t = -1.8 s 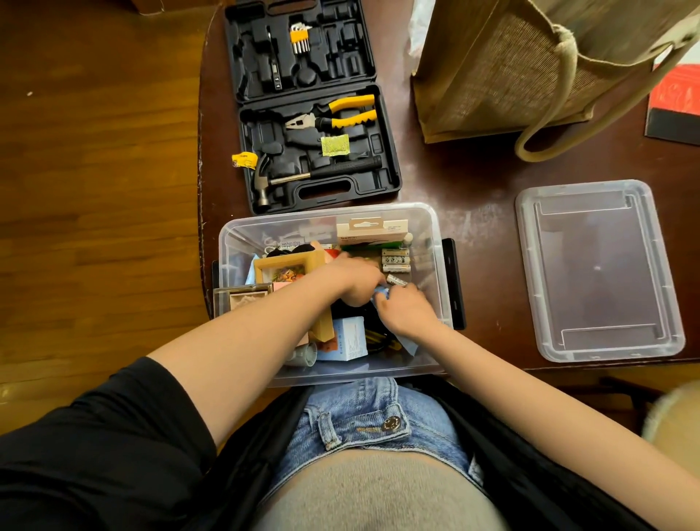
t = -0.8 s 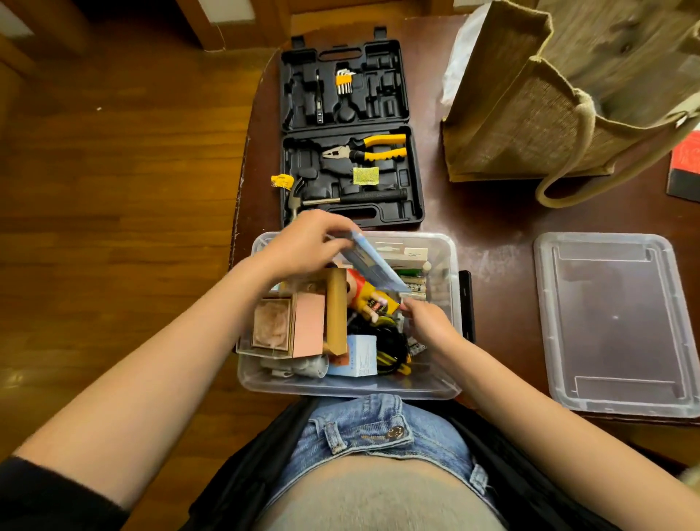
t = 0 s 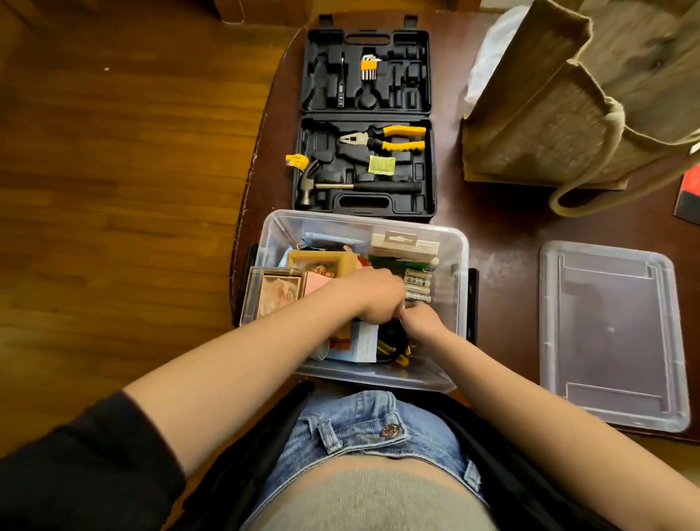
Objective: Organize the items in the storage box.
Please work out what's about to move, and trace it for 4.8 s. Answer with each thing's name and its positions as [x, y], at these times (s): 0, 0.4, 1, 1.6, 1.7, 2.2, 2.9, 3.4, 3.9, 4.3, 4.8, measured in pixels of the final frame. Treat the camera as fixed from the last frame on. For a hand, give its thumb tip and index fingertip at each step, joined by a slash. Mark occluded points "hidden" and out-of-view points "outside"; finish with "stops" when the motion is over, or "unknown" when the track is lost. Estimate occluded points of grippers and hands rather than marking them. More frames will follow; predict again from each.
left hand: [386, 302]/[401, 308] [376, 304]/[396, 297] [374, 297]/[392, 301] [375, 297]/[397, 299] [373, 297]/[400, 296] [372, 297]/[396, 294] [373, 301]/[395, 292] [377, 304]/[397, 287] [375, 307]/[397, 299] [380, 311]/[394, 303] [378, 308]/[392, 303]
right hand: [400, 311]/[395, 323] [410, 308]/[405, 308] [417, 307]/[411, 306] [416, 321]/[403, 308] [417, 317]/[409, 314] [421, 303]/[413, 308] [419, 326]/[413, 324] [416, 318]/[406, 315] [416, 310]/[409, 310] [418, 312]/[414, 310] [417, 317]/[408, 317]

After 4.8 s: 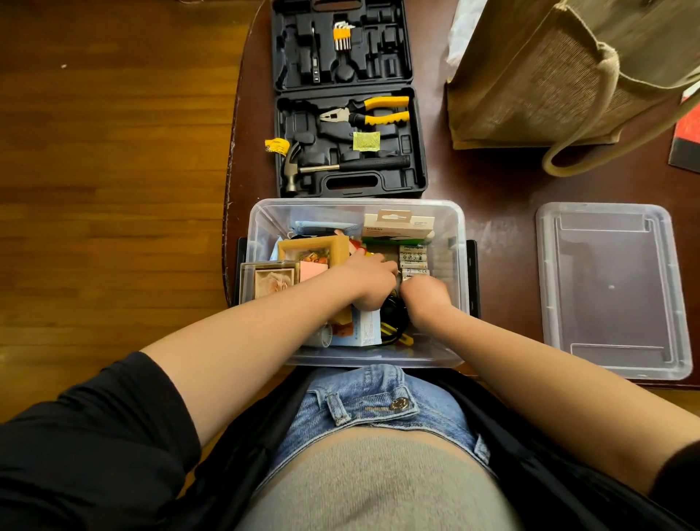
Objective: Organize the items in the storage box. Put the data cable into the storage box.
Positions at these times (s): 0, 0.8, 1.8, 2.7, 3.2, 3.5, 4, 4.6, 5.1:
coiled black cable with round charger: [394, 314] [384, 313] [381, 231] [298, 233] stops
yellow utility knife: hidden [404, 335] [404, 335] [404, 335] [413, 323] [419, 315] [413, 266] [404, 269] [401, 289]
small light-blue carton with orange picture: [359, 327] [359, 327] [359, 327] [359, 327] [359, 327] [359, 327] [375, 338] stops
left hand: [378, 291]/[391, 284] [360, 248]/[363, 234] [354, 210]/[354, 192] [308, 216]/[301, 235] [276, 193]/[260, 208] [368, 209]/[375, 207] [395, 328]/[396, 317] [395, 326]/[388, 317] [396, 313]/[397, 284]
right hand: [418, 295]/[408, 296] [390, 324]/[398, 321] [390, 223]/[389, 218] [392, 308]/[400, 306] [403, 312]/[402, 312] [413, 307]/[413, 310] [420, 277]/[425, 284] [424, 283]/[422, 289] [399, 298]/[417, 308]

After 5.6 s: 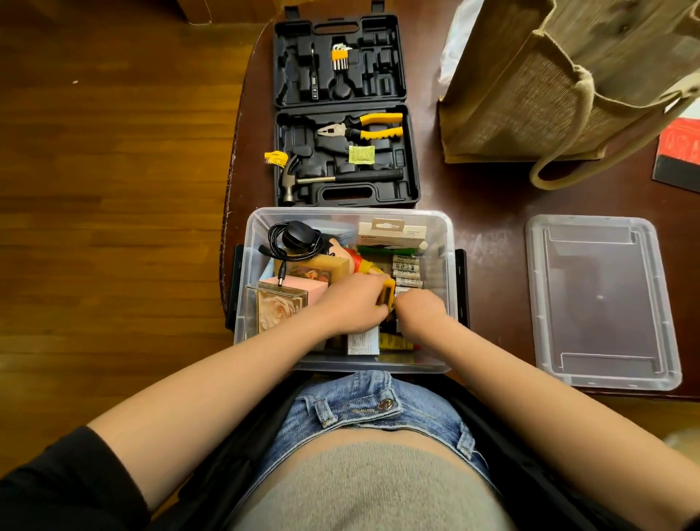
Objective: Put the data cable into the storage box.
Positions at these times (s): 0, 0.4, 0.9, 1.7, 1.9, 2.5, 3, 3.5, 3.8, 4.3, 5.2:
yellow utility knife: [390, 293] [373, 253] [318, 244] [379, 309] [384, 310] [373, 309] [374, 310] [377, 307] [378, 305] [378, 305] [372, 291]
small black cable bundle with white band: [386, 326] [374, 328] [360, 329] [339, 347] stops
left hand: [386, 304]/[385, 302] [371, 257]/[379, 256] [324, 230]/[337, 219] [366, 304]/[377, 316] [365, 299]/[388, 311] [359, 301]/[384, 322] [361, 305]/[387, 320] [371, 311]/[377, 316] [374, 310]/[381, 315] [375, 309]/[380, 316] [368, 296]/[378, 304]
right hand: [409, 315]/[406, 317] [403, 313]/[406, 313] [355, 321]/[365, 334] [398, 315]/[398, 321] [387, 316]/[394, 320] [381, 320]/[390, 324] [382, 325]/[388, 329] [393, 310]/[405, 308] [403, 305]/[404, 306] [412, 306]/[407, 304] [379, 305]/[388, 296]

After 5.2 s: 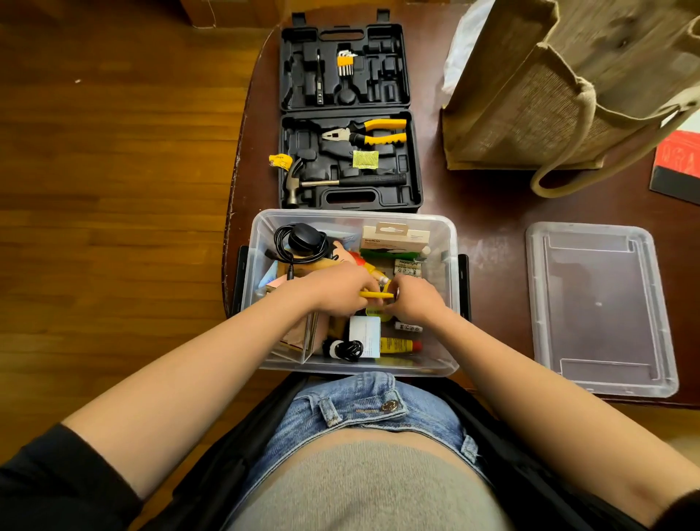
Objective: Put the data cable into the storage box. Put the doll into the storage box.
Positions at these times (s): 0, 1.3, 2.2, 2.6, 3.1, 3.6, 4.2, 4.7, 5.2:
flat light-blue packet: hidden hidden hidden hidden [308, 232] [308, 232] [308, 232] [305, 244] [317, 254]
coiled black cable with round charger: [301, 242] [319, 239] [306, 241] [310, 240] [317, 242] [303, 246] [304, 287] [305, 290] [289, 322]
yellow utility knife: [375, 294] [389, 306] [389, 306] hidden hidden hidden hidden hidden hidden
cartoon boy doll in red and yellow: [357, 261] [355, 266] [344, 252] [382, 278] [330, 243] stops
pink box with rose under clear cover: [297, 331] [297, 331] [297, 331] [297, 331] [297, 331] [325, 283] [330, 310] stops
round silver metal object: [393, 290] [396, 337] [396, 337] [396, 337] [396, 337] hidden hidden hidden hidden
left hand: [372, 299]/[381, 307] [328, 229]/[333, 221] [316, 245]/[310, 227] [323, 247]/[320, 241] [318, 246]/[322, 252] [310, 247]/[299, 281] [308, 269]/[304, 254] [300, 273]/[301, 254] [303, 243]/[315, 244]
right hand: [382, 309]/[390, 300] [369, 274]/[377, 279] [379, 268]/[392, 286] [410, 305]/[425, 311] [355, 247]/[373, 264] [335, 312]/[338, 246] [333, 249]/[326, 235] [326, 260]/[324, 241] [317, 259]/[311, 255]

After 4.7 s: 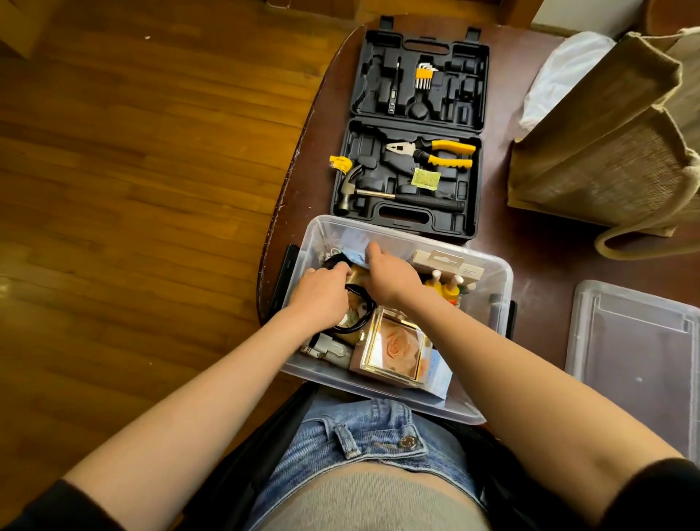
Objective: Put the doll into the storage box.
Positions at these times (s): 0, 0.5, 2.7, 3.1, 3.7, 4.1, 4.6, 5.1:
flat light-blue packet: [354, 257] [368, 272] [368, 295] [364, 308] [366, 295] [369, 298] [367, 298] [374, 293]
coiled black cable with round charger: [352, 308] [334, 347] stops
small wooden frame: [355, 304] [355, 304] [392, 300] [374, 281] [387, 288] [384, 284] [378, 284] [414, 333]
left hand: [343, 284]/[347, 265] [354, 256]/[362, 258] [342, 306]/[369, 263] [367, 332]/[354, 299] [349, 315]/[372, 284] [351, 317]/[376, 287] [350, 315]/[375, 285] [365, 287]/[366, 271]
right hand: [369, 276]/[370, 255] [366, 276]/[358, 269] [383, 277]/[382, 280] [391, 273]/[384, 283] [376, 284]/[380, 281] [367, 279]/[371, 275] [373, 280]/[371, 279] [413, 259]/[406, 245]

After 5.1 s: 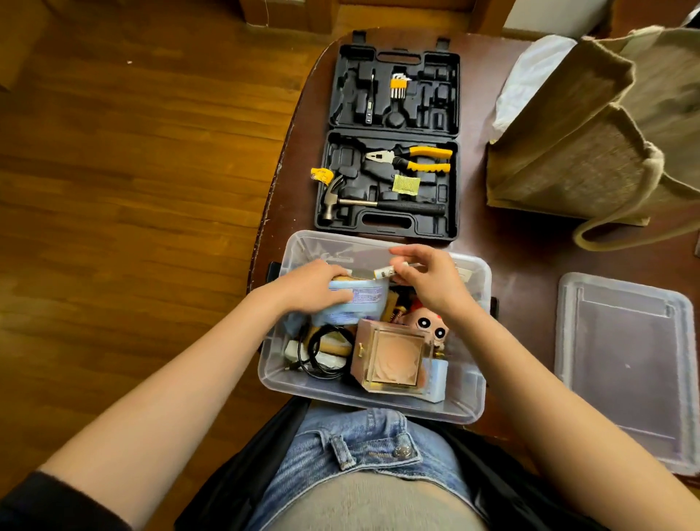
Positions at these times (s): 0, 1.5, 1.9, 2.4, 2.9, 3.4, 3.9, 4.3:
flat light-blue packet: [355, 300] [380, 312] stops
cartoon boy doll in red and yellow: [425, 321] [412, 291] [345, 282] [342, 277] stops
pink box with rose under clear cover: [393, 357] [393, 357] [393, 357] [390, 343] [350, 305] [315, 317] [303, 310] [303, 310]
small light-blue carton with orange picture: [432, 380] [432, 380] [432, 380] [432, 380] [407, 377] [376, 376] [377, 372] [382, 372]
white AA battery: [385, 272] [469, 296] hidden hidden hidden hidden hidden hidden
left hand: [350, 295]/[351, 279] [368, 264]/[372, 271] [303, 267]/[310, 266] [393, 385]/[414, 313] [356, 328]/[359, 255] [315, 332]/[344, 281] [380, 364]/[381, 329] [371, 358]/[379, 337]
right hand: [395, 263]/[388, 251] [442, 291]/[455, 314] [420, 347]/[446, 334] [413, 345]/[443, 337] [406, 376]/[423, 360] [394, 379]/[407, 342] [394, 369]/[402, 342] [432, 358]/[426, 357]

